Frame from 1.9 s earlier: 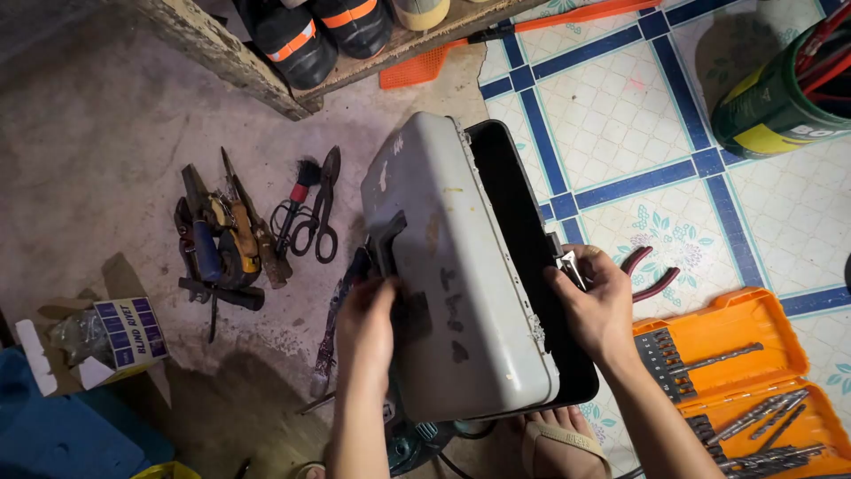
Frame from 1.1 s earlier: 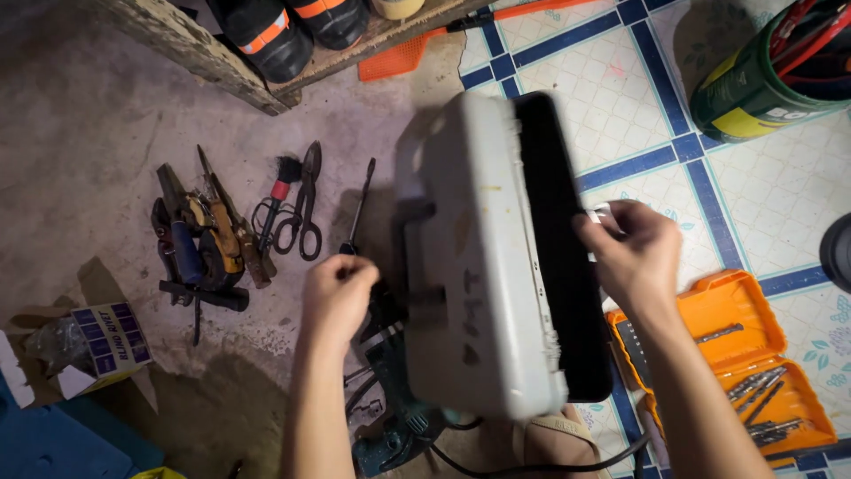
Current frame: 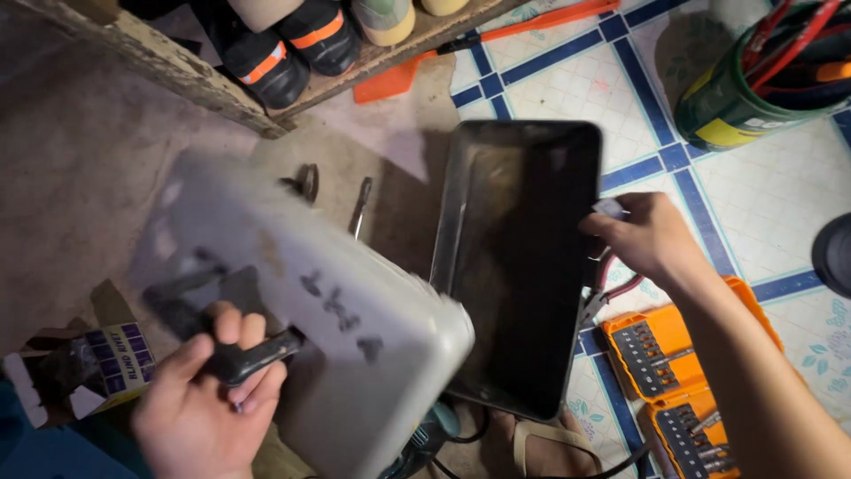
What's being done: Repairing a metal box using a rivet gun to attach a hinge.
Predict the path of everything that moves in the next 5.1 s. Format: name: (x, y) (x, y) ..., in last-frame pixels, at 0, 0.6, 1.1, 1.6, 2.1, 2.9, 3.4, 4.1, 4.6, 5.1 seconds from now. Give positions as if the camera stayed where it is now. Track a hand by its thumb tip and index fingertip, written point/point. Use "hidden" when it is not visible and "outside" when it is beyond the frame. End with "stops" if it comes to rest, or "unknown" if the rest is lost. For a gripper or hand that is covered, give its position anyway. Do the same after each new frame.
gray metal toolbox lid with handle: (299, 313) (288, 276) (427, 226) (429, 242) (446, 242) (309, 248) (464, 234) (480, 235) (467, 223) (470, 230)
black metal toolbox base: (516, 259) (496, 208) (535, 227) stops
small silver hinge: (609, 209) hidden hidden (555, 236) (537, 238) (552, 253) (562, 262) (540, 275) (532, 279) (537, 282)
left hand: (193, 346)/(221, 339) (268, 318)/(262, 338) (417, 240)/(410, 261) (418, 256)/(405, 282) (443, 243)/(425, 268) (263, 265)/(265, 304) (437, 233)/(430, 268) (464, 222)/(457, 252) (440, 212)/(434, 243) (445, 211)/(439, 236)
right hand: (590, 218)/(596, 219) (501, 420)/(502, 399) (562, 232)/(555, 239) (546, 265)/(545, 255) (547, 247)/(546, 231) (550, 262)/(553, 236) (563, 272)/(557, 273) (552, 287)/(541, 269) (544, 296)/(537, 273) (537, 293)/(535, 278)

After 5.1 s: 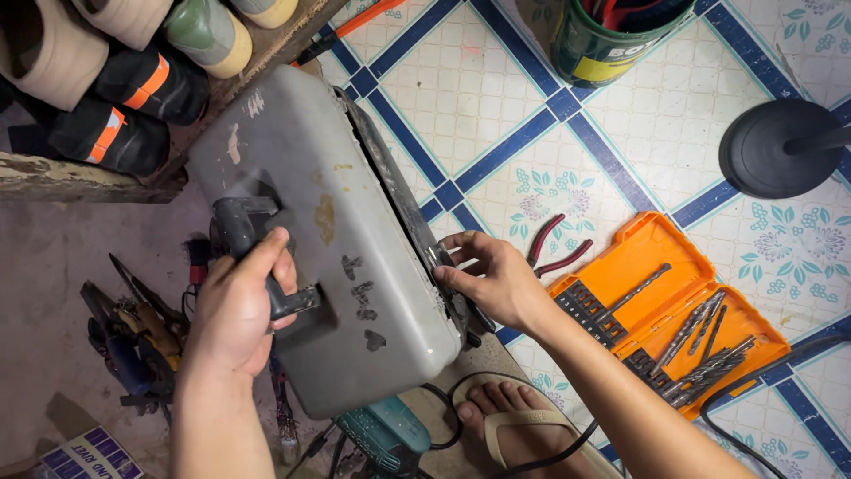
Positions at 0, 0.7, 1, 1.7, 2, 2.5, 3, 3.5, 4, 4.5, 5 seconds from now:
gray metal toolbox lid with handle: (319, 242) (327, 245) (333, 242) (339, 231) (343, 236) (348, 243) (357, 238) (348, 241) (347, 252) (346, 243) (342, 240)
small silver hinge: (441, 258) (440, 261) (438, 263) (438, 253) (435, 260) (429, 259) (429, 265) (429, 266) (422, 273) (423, 275) (438, 297)
left hand: (281, 232)/(281, 262) (298, 232)/(297, 269) (338, 248)/(326, 281) (362, 257)/(328, 290) (359, 258)/(325, 290) (357, 271)/(333, 300) (362, 272)/(335, 296) (356, 265)/(328, 294) (349, 272)/(324, 301) (350, 267)/(322, 289) (347, 268)/(304, 264)
right hand: (438, 274)/(443, 253) (434, 286)/(441, 250) (439, 291)/(436, 252) (430, 278)/(432, 246) (444, 255)/(436, 251) (437, 269)/(432, 254) (433, 278)/(427, 256) (437, 261)/(428, 258) (434, 284)/(422, 258) (430, 284)/(419, 259) (436, 285)/(437, 269)

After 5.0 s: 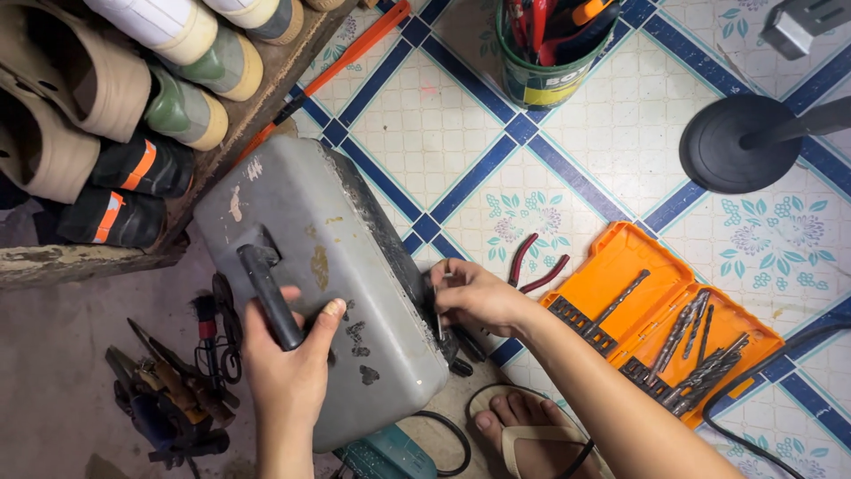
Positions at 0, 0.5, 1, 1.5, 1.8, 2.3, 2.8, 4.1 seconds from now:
gray metal toolbox lid with handle: (316, 286) (315, 268) (315, 268) (315, 268) (319, 266) (315, 264) (312, 264) (314, 254)
small silver hinge: (437, 317) (454, 332) (466, 350) (425, 290) (419, 288) (418, 287) (414, 284) (413, 277)
left hand: (337, 303)/(297, 301) (471, 369)/(428, 338) (470, 364)/(467, 385) (402, 344)/(386, 326) (384, 334)/(348, 301) (384, 336)/(349, 303) (322, 324)/(246, 314) (357, 278)/(311, 296)
right hand: (434, 306)/(436, 289) (461, 340)/(461, 304) (483, 343)/(472, 309) (429, 284)/(420, 259) (422, 277)/(413, 267) stops

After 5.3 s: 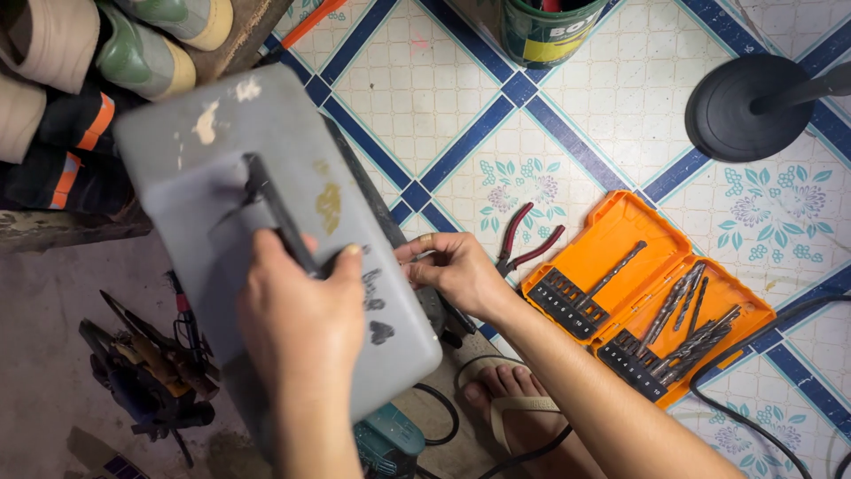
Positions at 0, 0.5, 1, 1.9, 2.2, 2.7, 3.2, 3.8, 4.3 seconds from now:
gray metal toolbox lid with handle: (277, 239) (279, 267) (213, 370) (224, 391) (181, 399) outside outside outside outside
small silver hinge: hidden (395, 262) (395, 264) (398, 254) (299, 426) outside outside outside outside
left hand: (356, 250)/(306, 251) (246, 307)/(229, 325) (215, 377)/(199, 399) (207, 412)/(204, 417) outside outside outside outside outside
right hand: (408, 271)/(398, 259) (416, 277)/(397, 244) (404, 273)/(396, 245) (394, 268)/(402, 255) (308, 447)/(311, 439) outside outside outside outside

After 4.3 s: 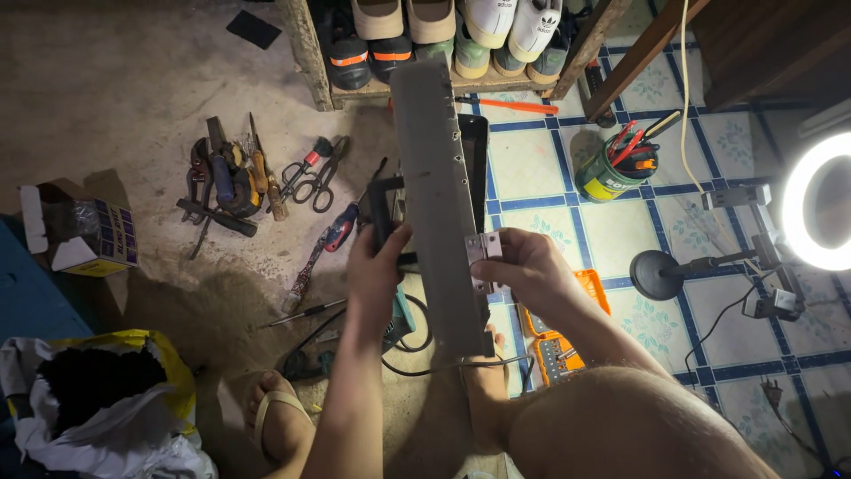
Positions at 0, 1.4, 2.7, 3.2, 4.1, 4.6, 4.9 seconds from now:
gray metal toolbox lid with handle: (436, 210) (437, 236) (496, 177) (490, 202) stops
small silver hinge: (484, 255) (477, 279) (453, 219) (473, 219) hidden hidden hidden
left hand: (405, 227)/(406, 234) (402, 292)/(403, 284) (446, 218)/(447, 211) (433, 210)/(436, 210) (690, 248)/(673, 249) outside outside
right hand: (476, 270)/(472, 259) (467, 291)/(467, 284) (447, 222)/(458, 221) (474, 222)/(480, 224) (681, 258)/(673, 243) outside outside

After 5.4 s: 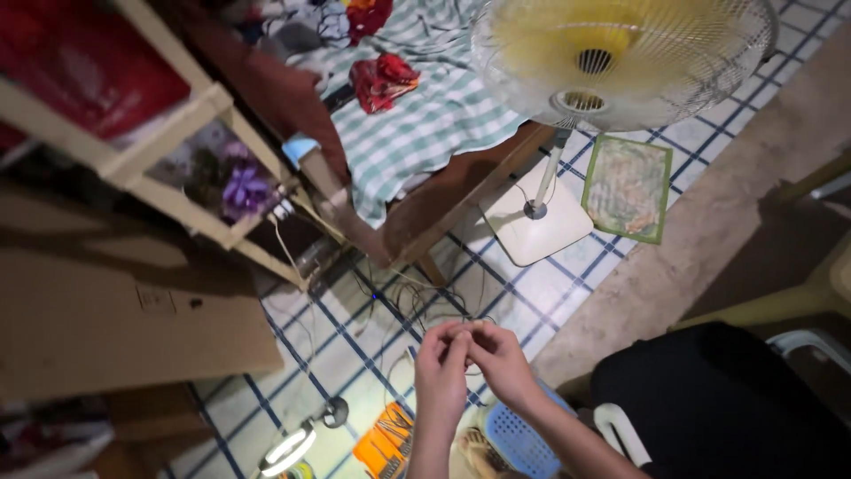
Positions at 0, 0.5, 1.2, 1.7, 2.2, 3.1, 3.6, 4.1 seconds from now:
yellow and white standing fan: (605, 67) (605, 67) (576, 116) (569, 113) (579, 101) (615, 66) (623, 54) (630, 64)
left hand: (462, 335)/(462, 324) (486, 220)/(490, 222) (469, 113)/(455, 102) (526, 134)/(486, 75) (531, 125)/(490, 62) (565, 73)/(533, 19) (580, 65)/outside (573, 77)/(557, 9)
right hand: (463, 337)/(453, 333) (503, 245)/(498, 240) (532, 176)/(515, 178) (535, 162)/(523, 164) (543, 150)/(526, 158) (583, 101)/(561, 123) (652, 25)/(673, 21) (647, 38)/(692, 12)

